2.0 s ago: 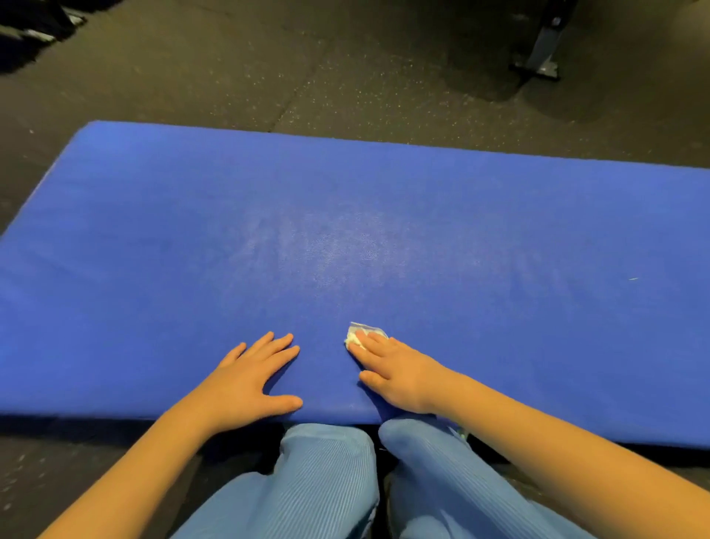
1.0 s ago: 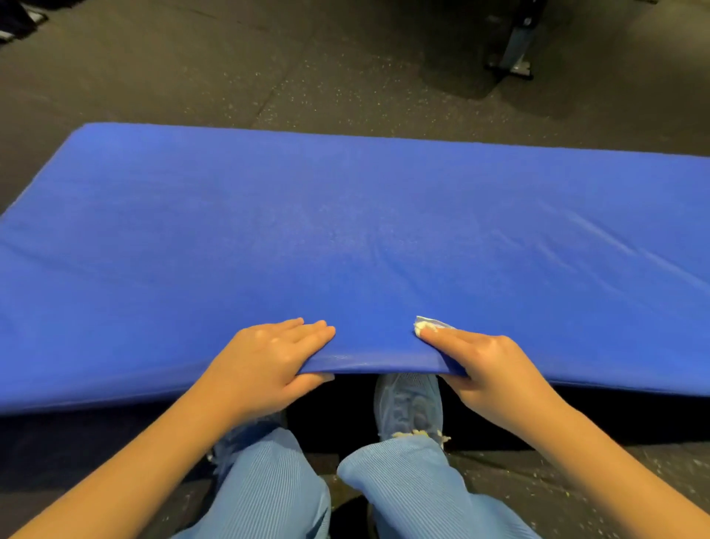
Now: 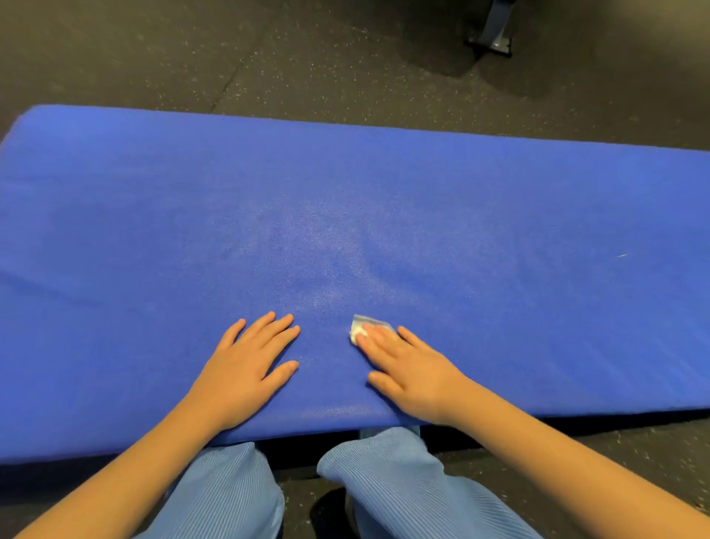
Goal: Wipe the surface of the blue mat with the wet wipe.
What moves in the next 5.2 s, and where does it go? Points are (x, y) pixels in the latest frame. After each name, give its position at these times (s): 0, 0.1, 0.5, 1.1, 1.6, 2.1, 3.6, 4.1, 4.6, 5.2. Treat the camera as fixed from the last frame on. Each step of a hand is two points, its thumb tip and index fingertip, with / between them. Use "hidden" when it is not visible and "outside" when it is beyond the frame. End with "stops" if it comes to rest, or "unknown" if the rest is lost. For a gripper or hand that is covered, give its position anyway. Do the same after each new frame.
white wet wipe: (367, 329) (359, 316) (341, 298) (325, 287) (339, 247) (333, 239) (308, 153) (295, 121) (245, 139) (273, 160)
blue gym mat: (388, 267) (374, 271) stops
left hand: (292, 363)/(300, 320) (293, 361)/(300, 320) (292, 349)/(287, 315) (271, 320)/(267, 293) (273, 319)/(268, 295) (269, 299)/(263, 272) (244, 230)/(236, 216) (242, 238)/(237, 217) (240, 238)/(237, 217) (236, 258)/(228, 245)
right hand: (375, 374)/(354, 328) (353, 367)/(343, 320) (328, 340)/(327, 299) (327, 323)/(313, 288) (324, 278)/(329, 248) (311, 273)/(321, 241) (299, 181)/(302, 156) (277, 144)/(288, 123) (242, 172)/(242, 139) (262, 191)/(268, 164)

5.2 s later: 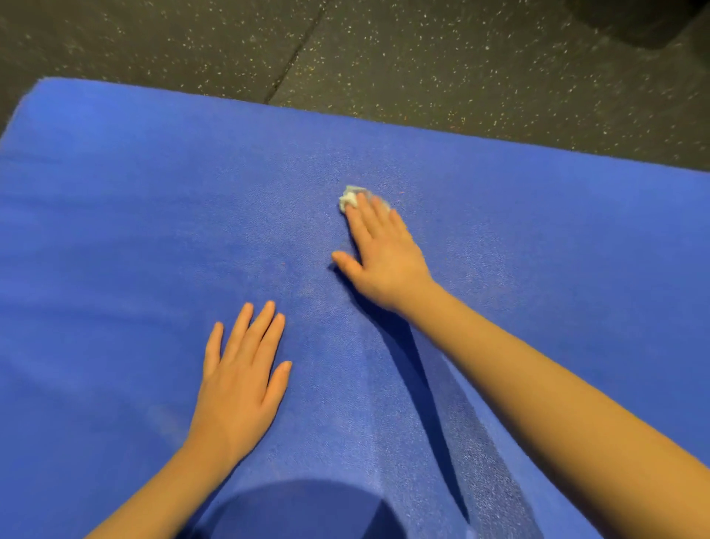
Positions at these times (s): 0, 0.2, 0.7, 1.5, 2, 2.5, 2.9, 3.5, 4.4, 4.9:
white wet wipe: (355, 199) (342, 230) (380, 261) (347, 402) (289, 535) outside outside outside outside (406, 415)
blue gym mat: (455, 322) (455, 322) (455, 322) (455, 322) (455, 322) (455, 322) (455, 322) (459, 305) (483, 330) (483, 330)
left hand: (288, 357)/(279, 320) (287, 358)/(279, 317) (283, 416)/(267, 365) (251, 484)/(239, 422) (233, 537)/(232, 451) outside/(200, 507) outside outside outside/(284, 509) outside/(290, 436)
right hand: (334, 250)/(346, 201) (342, 280)/(338, 229) (365, 312)/(371, 261) (344, 468)/(337, 387) outside/(278, 523) outside outside outside outside/(388, 522) (376, 478)/(386, 406)

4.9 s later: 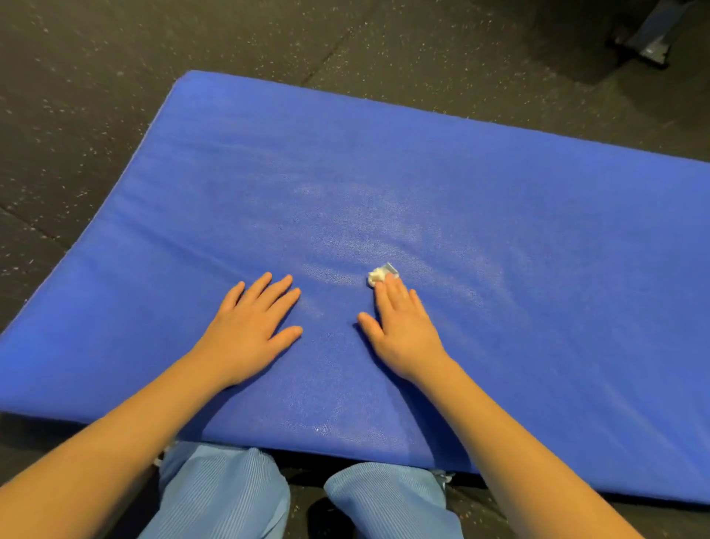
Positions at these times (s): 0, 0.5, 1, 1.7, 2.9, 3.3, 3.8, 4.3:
white wet wipe: (383, 276) (341, 267) (358, 226) (355, 164) (318, 98) (313, 139) (347, 160) (320, 240)
left hand: (298, 330)/(298, 287) (300, 320)/(293, 296) (302, 277)/(293, 259) (288, 231)/(277, 208) (283, 240)/(278, 216) (282, 241)/(276, 216) (274, 255)/(267, 236) (272, 261)/(265, 239)
right hand: (357, 313)/(369, 275) (327, 318)/(335, 271) (350, 265)/(355, 231) (338, 204)/(349, 167) (296, 134)/(313, 107) (311, 180)/(314, 149) (338, 192)/(344, 162) (316, 282)/(320, 250)

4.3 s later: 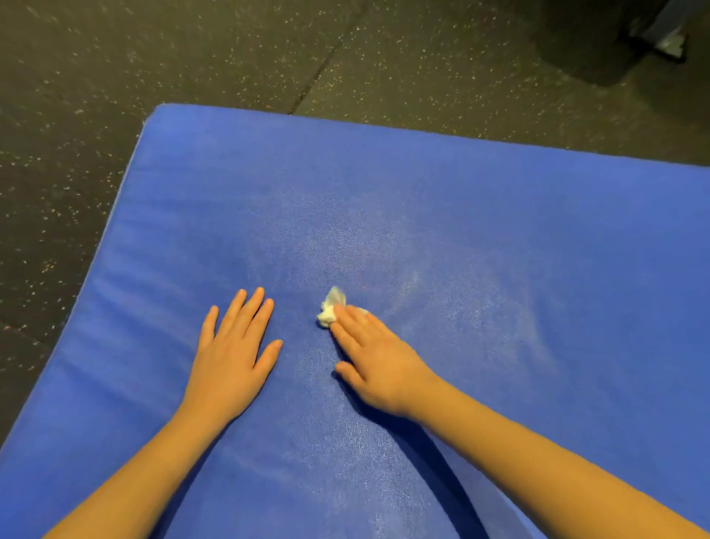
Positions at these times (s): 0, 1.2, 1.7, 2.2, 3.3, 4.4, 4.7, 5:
white wet wipe: (333, 308) (314, 500) (270, 459) (287, 459) (371, 422) (341, 350) (338, 350) (337, 357)
blue gym mat: (488, 328) (488, 328) (488, 328) (440, 306) (482, 326) stops
left hand: (281, 337)/(267, 304) (247, 429)/(246, 372) (207, 449)/(225, 378) (104, 369)/(66, 343) (206, 394)/(184, 351) (237, 380)/(225, 332) (235, 391)/(225, 337) (239, 394)/(230, 342)
right hand: (334, 364)/(333, 317) outside/(315, 492) outside/(270, 447) outside/(290, 474) (356, 478)/(358, 399) (326, 397)/(336, 339) (311, 401)/(326, 341) (318, 405)/(329, 346)

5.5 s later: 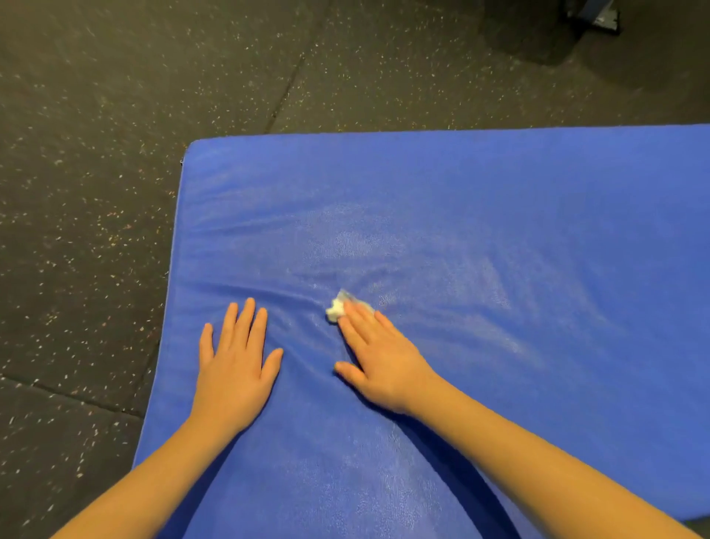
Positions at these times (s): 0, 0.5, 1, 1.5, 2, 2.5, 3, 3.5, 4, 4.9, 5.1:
white wet wipe: (342, 307) (329, 268) (332, 220) (334, 162) (311, 129) (291, 148) (298, 164) (288, 184) (289, 143) (166, 85) (195, 53)
blue gym mat: (488, 311) (488, 311) (488, 311) (488, 311) (488, 311) (488, 311) (488, 311) (488, 311) (413, 274) (389, 258) (384, 259)
left hand: (277, 350)/(260, 317) (273, 288)/(257, 261) (266, 259)/(251, 236) (262, 241)/(251, 218) (258, 239)/(251, 220) (257, 241)/(252, 221) (226, 240)/(212, 221) (206, 213)/(177, 204) (185, 171)/(176, 175) (175, 170)/(166, 173) (178, 168)/(166, 172)
right hand: (335, 362)/(336, 307) (332, 312)/(331, 273) (335, 257)/(334, 223) (331, 194)/(334, 162) (301, 161)/(312, 130) (303, 165)/(306, 172) (303, 158)/(306, 159) (295, 178)/(293, 182) (294, 138)/(298, 147) (169, 79)/(180, 93) (206, 45)/(211, 61)

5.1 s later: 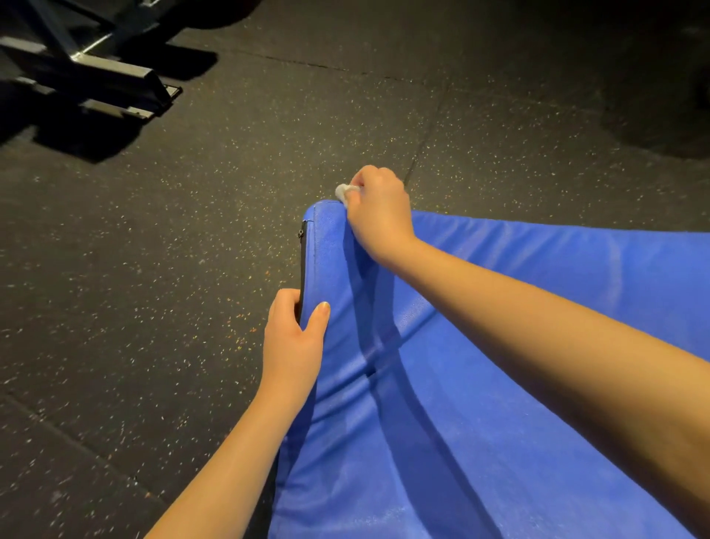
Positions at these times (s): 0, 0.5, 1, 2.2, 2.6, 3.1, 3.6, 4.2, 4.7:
white wet wipe: (346, 193) (316, 271) (388, 283) (310, 304) (319, 357) (359, 356) (402, 364) (463, 376) (462, 473)
blue gym mat: (521, 400) (517, 395) (510, 401) (497, 413) stops
left hand: (322, 302)/(313, 309) (313, 307)/(313, 308) (326, 352)/(303, 311) (317, 444)/(303, 402) (326, 456)/(303, 421) (326, 462)/(301, 428) (340, 473)/(309, 431) (340, 477)/(308, 430) (357, 532)/(332, 485)
right hand: (357, 187)/(359, 199) (320, 276)/(330, 276) (393, 274)/(399, 279) (318, 300)/(325, 303) (330, 360)/(334, 360) (364, 349)/(366, 343) (414, 371)/(418, 366) (479, 397)/(484, 391) (464, 472)/(485, 486)

